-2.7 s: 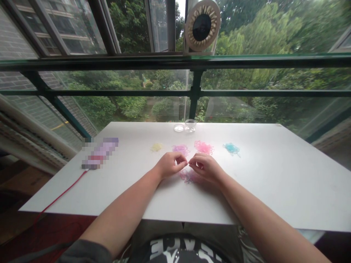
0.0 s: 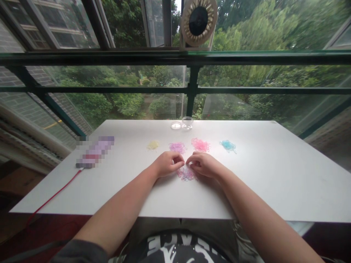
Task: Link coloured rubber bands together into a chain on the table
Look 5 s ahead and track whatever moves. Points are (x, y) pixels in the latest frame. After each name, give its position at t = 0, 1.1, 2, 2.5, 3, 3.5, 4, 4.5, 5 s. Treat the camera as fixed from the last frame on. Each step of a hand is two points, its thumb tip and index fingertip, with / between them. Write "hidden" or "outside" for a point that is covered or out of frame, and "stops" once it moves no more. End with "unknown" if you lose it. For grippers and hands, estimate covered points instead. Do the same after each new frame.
right hand: (194, 165)/(187, 165) (190, 164)/(186, 164) (189, 164)/(186, 165) (195, 158)/(194, 160) (188, 163)/(187, 164) stops

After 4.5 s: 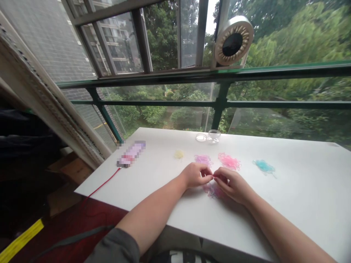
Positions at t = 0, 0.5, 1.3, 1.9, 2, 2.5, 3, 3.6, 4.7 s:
small pink rubber band: (213, 176) (214, 177) (215, 176) (217, 174) (221, 171) (234, 161) (235, 160) hidden hidden
left hand: (212, 178)/(212, 178) (211, 178)/(212, 178) (212, 178)/(212, 178) (210, 177)/(211, 178) (209, 176)/(210, 177) stops
right hand: (216, 179)/(216, 180) (218, 179)/(217, 180) (221, 179)/(220, 180) (223, 177)/(222, 179) (227, 174)/(226, 175) (237, 161)/(234, 163) (240, 163)/(234, 161) (243, 166)/(235, 158) (240, 167)/(231, 163)

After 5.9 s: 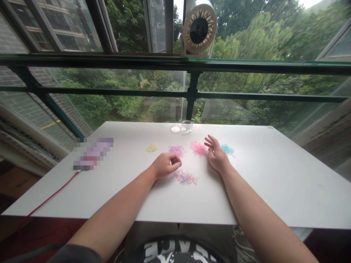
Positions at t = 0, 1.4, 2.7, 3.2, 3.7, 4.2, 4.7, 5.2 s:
left hand: (180, 164)/(180, 166) (180, 173)/(185, 173) (183, 168)/(185, 168) (183, 168)/(184, 169) (180, 164)/(181, 165) (180, 167)/(181, 168) (183, 168)/(184, 169) (181, 165)/(181, 166)
right hand: (209, 151)/(208, 136) (201, 176)/(198, 177) (188, 169)/(188, 169) (189, 168)/(192, 170) (192, 164)/(193, 166) (189, 165)/(193, 167) (188, 167)/(189, 169) (189, 165)/(192, 167)

